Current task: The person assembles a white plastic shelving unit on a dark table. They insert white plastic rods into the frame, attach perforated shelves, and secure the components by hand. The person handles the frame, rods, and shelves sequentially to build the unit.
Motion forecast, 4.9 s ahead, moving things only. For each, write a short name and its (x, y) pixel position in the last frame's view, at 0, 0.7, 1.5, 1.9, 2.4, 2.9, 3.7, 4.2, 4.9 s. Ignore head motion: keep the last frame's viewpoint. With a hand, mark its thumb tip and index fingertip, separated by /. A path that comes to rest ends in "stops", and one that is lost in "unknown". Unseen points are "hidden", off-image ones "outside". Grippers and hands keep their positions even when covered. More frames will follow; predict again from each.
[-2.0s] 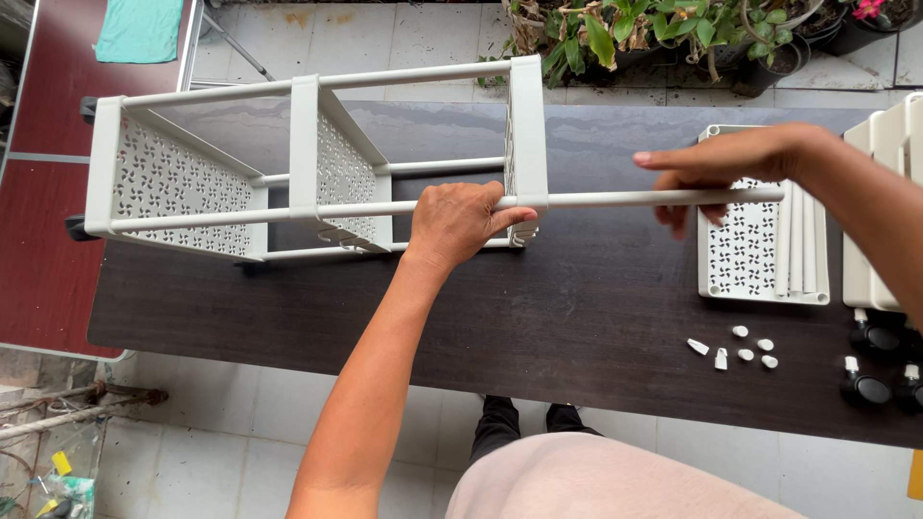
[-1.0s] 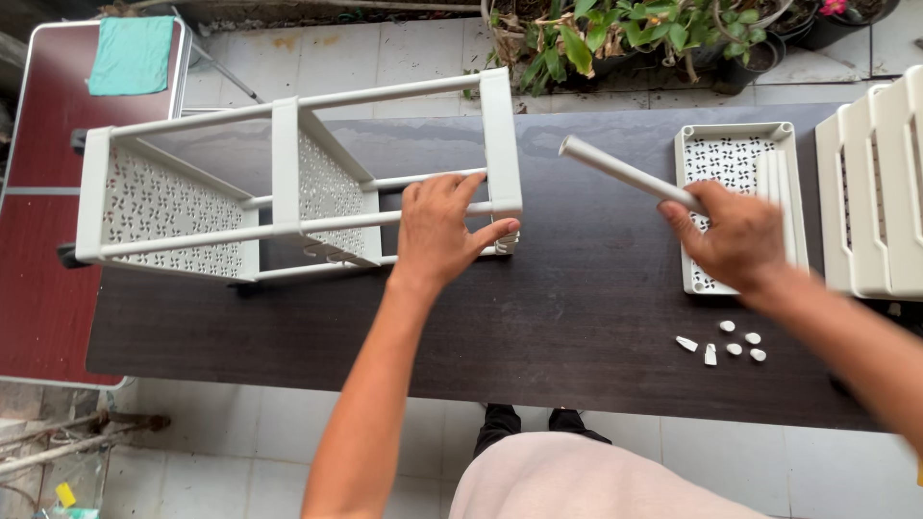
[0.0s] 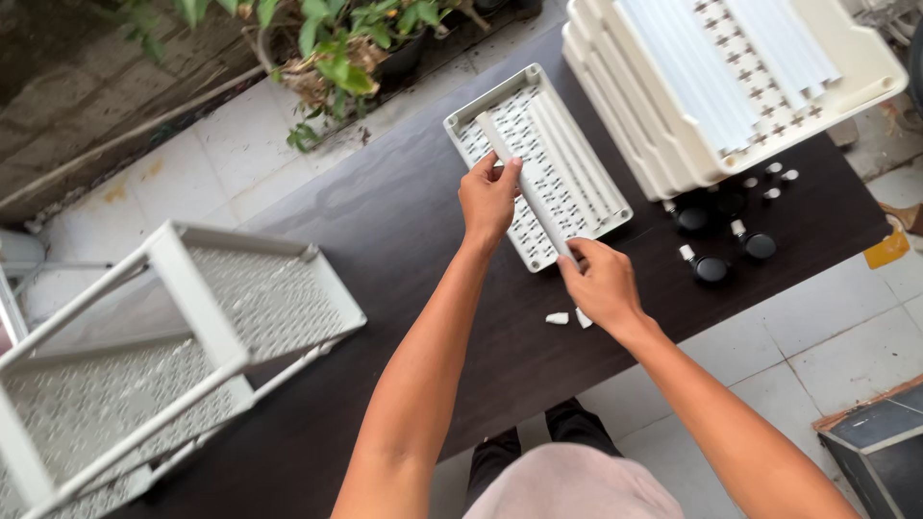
white plastic rod: (528, 190) (533, 166) (536, 191) stops
left hand: (518, 162)/(507, 151) (527, 154)/(513, 145) (516, 174)/(499, 158) (334, 316)/(309, 294) (229, 370)/(218, 391) (222, 366)/(225, 388) (250, 368)/(230, 395) (257, 372)/(231, 395) (258, 375)/(228, 402)
right hand: (562, 255)/(567, 241) (559, 225)/(564, 222) (554, 217)/(565, 201) (489, 247)/(496, 230) (369, 326)/(371, 302) (274, 361)/(213, 319) (281, 355)/(256, 333) (260, 369)/(263, 348) (265, 364)/(268, 351)

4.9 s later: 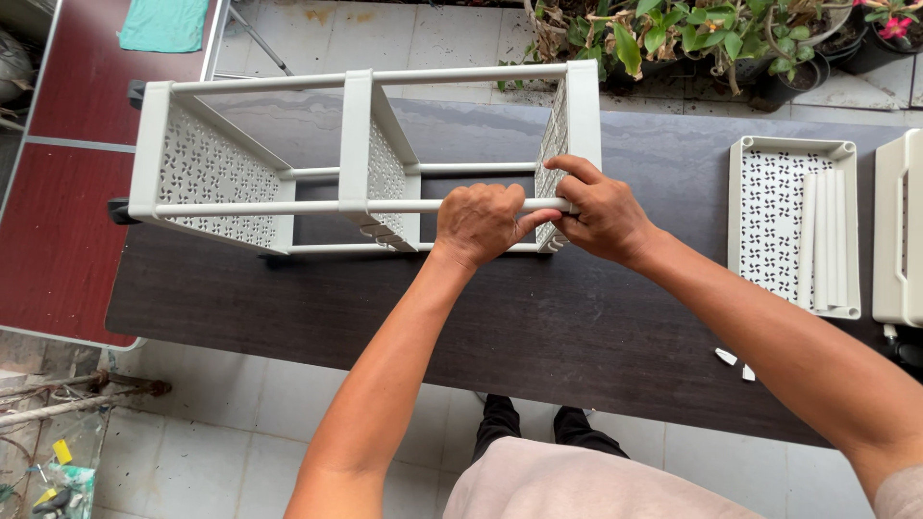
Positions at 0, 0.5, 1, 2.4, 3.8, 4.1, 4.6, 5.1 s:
white wheeled shelving unit frame: (368, 169) (368, 169) (368, 169) (368, 169) (368, 169) (368, 169) (358, 173) (364, 201)
white perforated end shelf: (570, 156) (573, 157) (572, 159) (567, 156) (564, 162) (562, 159) (561, 161) (569, 190)
left hand: (557, 217)/(502, 222) (549, 215)/(503, 219) (550, 213)/(502, 220) (551, 216)/(502, 222) (539, 215)/(491, 219) (538, 221)/(497, 207) (456, 230)/(402, 227) (459, 186)/(394, 193)
right hand: (548, 215)/(571, 205) (553, 213)/(568, 206) (555, 213)/(569, 206) (558, 206)/(567, 169) (560, 210)/(590, 136) (549, 214)/(583, 136) (541, 236)/(549, 222) (561, 213)/(572, 205)

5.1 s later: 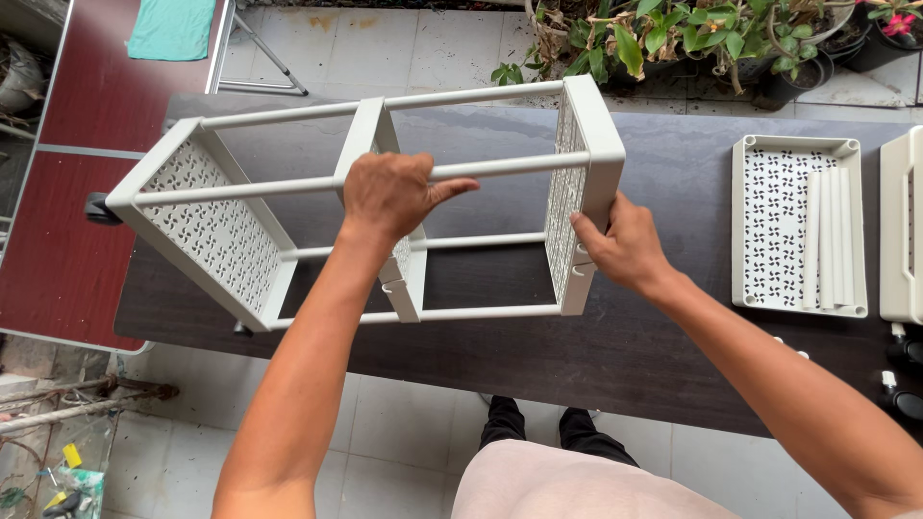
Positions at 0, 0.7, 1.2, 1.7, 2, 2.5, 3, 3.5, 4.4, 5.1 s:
white wheeled shelving unit frame: (378, 206) (411, 202) (424, 202) (424, 196) (419, 200) (409, 200) (407, 201) (408, 196) (388, 251) (394, 214)
white perforated end shelf: (584, 195) (591, 210) (591, 216) (594, 188) (587, 193) (576, 187) (580, 188) (579, 182) (601, 228) (598, 171)
left hand: (474, 191)/(409, 199) (505, 122)/(451, 124) (500, 136)/(476, 99) (575, 291)/(544, 267) (569, 289)/(530, 290) (561, 276)/(526, 281) (564, 280)/(524, 283) (505, 282)/(470, 272) (493, 214)/(440, 237) (482, 128)/(456, 129)
right hand: (576, 217)/(587, 209) (587, 162)/(589, 163) (584, 163)/(591, 153) (583, 134)/(604, 107) (588, 158)/(616, 118) (565, 259)/(599, 230) (583, 247)/(602, 222) (593, 262)/(602, 233) (623, 226)/(619, 254) (623, 110)/(606, 137)

